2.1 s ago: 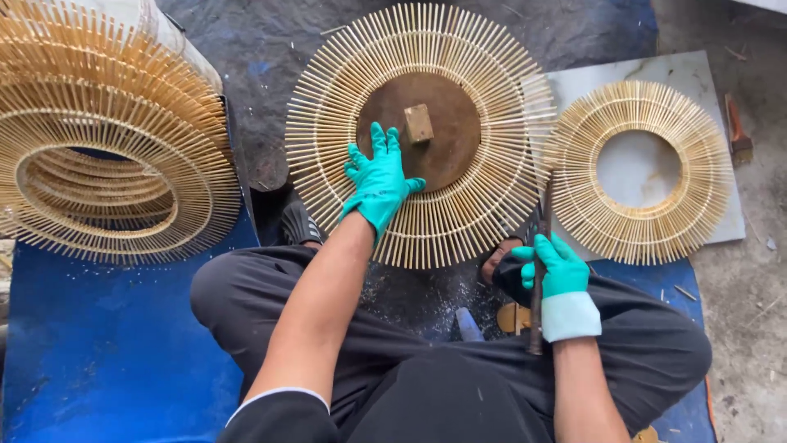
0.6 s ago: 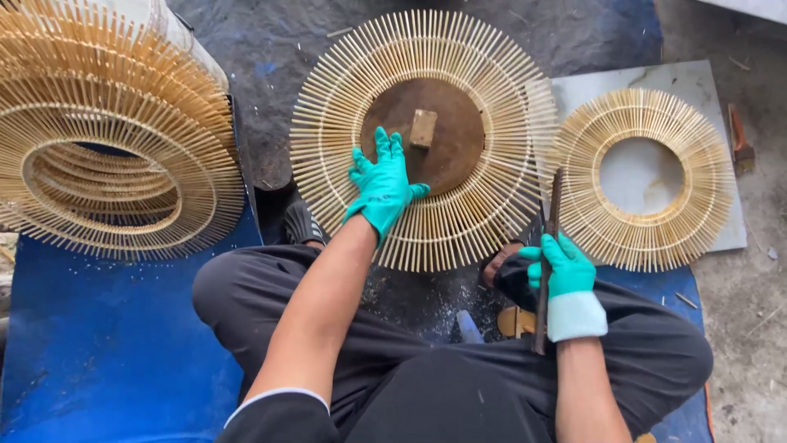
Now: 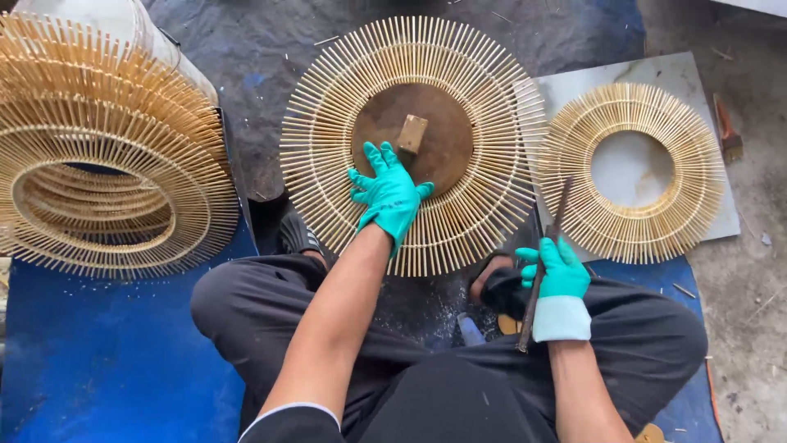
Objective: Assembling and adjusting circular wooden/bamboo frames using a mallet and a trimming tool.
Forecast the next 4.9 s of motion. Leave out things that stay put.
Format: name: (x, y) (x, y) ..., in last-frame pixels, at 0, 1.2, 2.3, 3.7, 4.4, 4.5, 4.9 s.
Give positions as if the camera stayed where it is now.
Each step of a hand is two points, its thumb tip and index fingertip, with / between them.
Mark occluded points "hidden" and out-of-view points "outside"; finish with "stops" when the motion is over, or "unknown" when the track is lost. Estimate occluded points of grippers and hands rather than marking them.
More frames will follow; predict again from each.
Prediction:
left hand: (430, 186)/(379, 140) (427, 192)/(391, 132) (440, 191)/(394, 137) (437, 190)/(396, 138) (442, 188)/(394, 148) (442, 190)/(392, 149) (444, 187)/(396, 141)

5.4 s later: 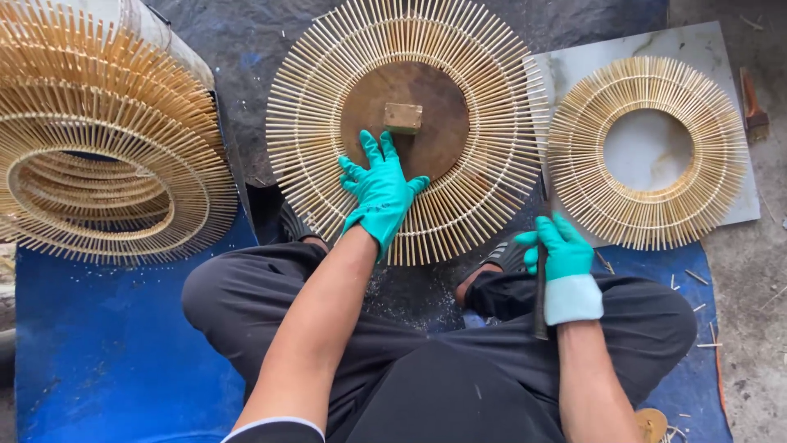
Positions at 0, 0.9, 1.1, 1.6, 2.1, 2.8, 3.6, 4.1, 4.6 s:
right hand: (547, 223)/(546, 211) (533, 226)/(533, 216) (543, 225)/(540, 217) (539, 238)/(537, 226) (538, 237)/(536, 227) (543, 224)/(540, 216) (531, 223)/(528, 216) (541, 224)/(543, 214) (548, 218)/(546, 211)

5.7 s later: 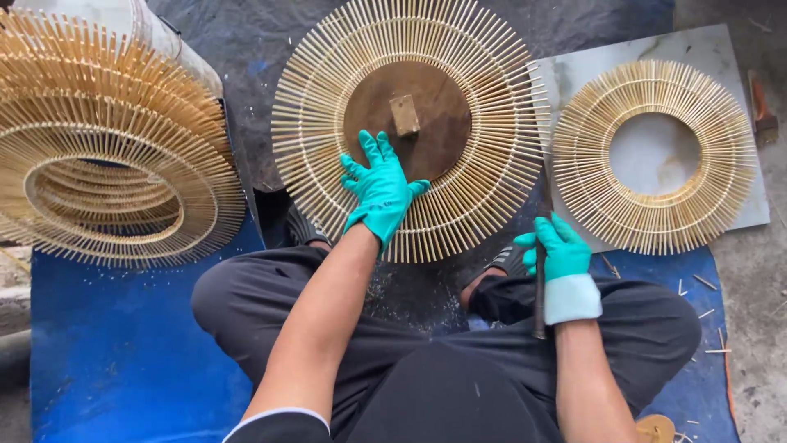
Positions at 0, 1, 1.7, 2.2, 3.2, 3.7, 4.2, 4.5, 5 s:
large spoked bamboo ring: (409, 127) (418, 131) (420, 126) (426, 126) (424, 130) (420, 124) (416, 120) (416, 124) (422, 126)
brown wooden disc with center block: (407, 121) (416, 126) (418, 119) (424, 119) (423, 125) (419, 117) (415, 113) (415, 118) (421, 120)
long dark metal bar: (541, 249) (558, 248) (560, 243) (555, 251) (558, 253) (574, 271) (548, 268) (552, 269) (556, 262)
left hand: (429, 187)/(378, 133) (417, 195)/(385, 125) (438, 187)/(386, 130) (431, 189)/(390, 128) (439, 185)/(392, 131) (443, 177)/(391, 130) (441, 176)/(389, 128) (439, 177)/(387, 129) (437, 182)/(390, 129)
right hand: (547, 222)/(546, 212) (554, 225)/(552, 218) (555, 228)/(557, 215) (560, 229)/(556, 221) (552, 233)/(556, 220) (571, 245)/(581, 218) (556, 243)/(549, 231) (548, 240)/(540, 229) (554, 234)/(548, 222)

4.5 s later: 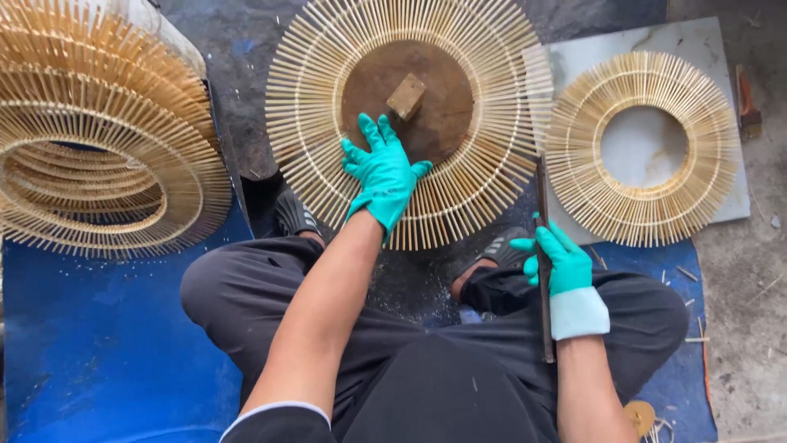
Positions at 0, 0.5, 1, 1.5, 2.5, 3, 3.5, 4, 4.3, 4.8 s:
large spoked bamboo ring: (408, 110) (414, 112) (414, 113) (408, 108) (411, 116) (416, 116) (413, 117) (414, 121) stops
brown wooden disc with center block: (407, 103) (413, 106) (413, 107) (407, 102) (410, 110) (414, 110) (411, 111) (413, 115) stops
long dark metal bar: (545, 260) (549, 252) (548, 254) (535, 247) (545, 255) (549, 249) (540, 255) stops
left hand: (432, 165)/(378, 115) (430, 171)/(381, 115) (423, 175)/(382, 116) (437, 165)/(377, 121) (427, 175)/(378, 118) (424, 180)/(381, 118) (422, 176)/(377, 120) (428, 177)/(379, 122) stops
right hand: (541, 230)/(533, 219) (548, 224)/(541, 212) (548, 229)/(543, 217) (540, 226)/(536, 215) (545, 228)/(539, 215) (551, 224)/(547, 211) (543, 227)/(540, 213) (544, 230)/(542, 219) stops

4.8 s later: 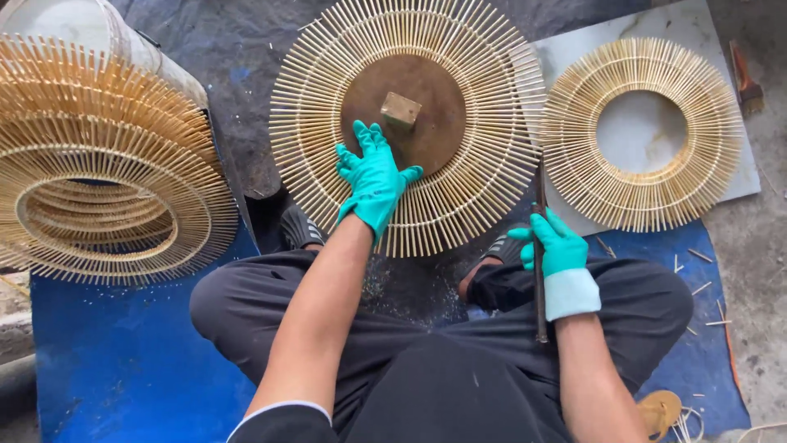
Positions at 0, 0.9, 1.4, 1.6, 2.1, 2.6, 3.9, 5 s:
large spoked bamboo ring: (406, 122) (408, 128) (409, 130) (411, 132) (408, 128) (408, 135) (399, 136) (385, 125)
brown wooden disc with center block: (403, 116) (406, 123) (406, 124) (408, 127) (404, 123) (405, 130) (394, 131) (383, 119)
long dark metal bar: (540, 250) (540, 247) (535, 247) (536, 251) (540, 261) (531, 264) (528, 259) (532, 255)
left hand: (422, 175)/(370, 125) (421, 182)/(373, 137) (415, 185)/(372, 147) (416, 193)/(370, 147) (414, 189)/(357, 151) (394, 191)/(358, 152) (399, 195)/(346, 157) (400, 186)/(344, 157)
right hand: (536, 221)/(533, 209) (536, 222)/(535, 212) (539, 222)/(536, 213) (542, 222)/(540, 210) (539, 233)/(535, 224) (534, 237)/(530, 228) (527, 226)/(530, 214) (522, 225)/(519, 215)

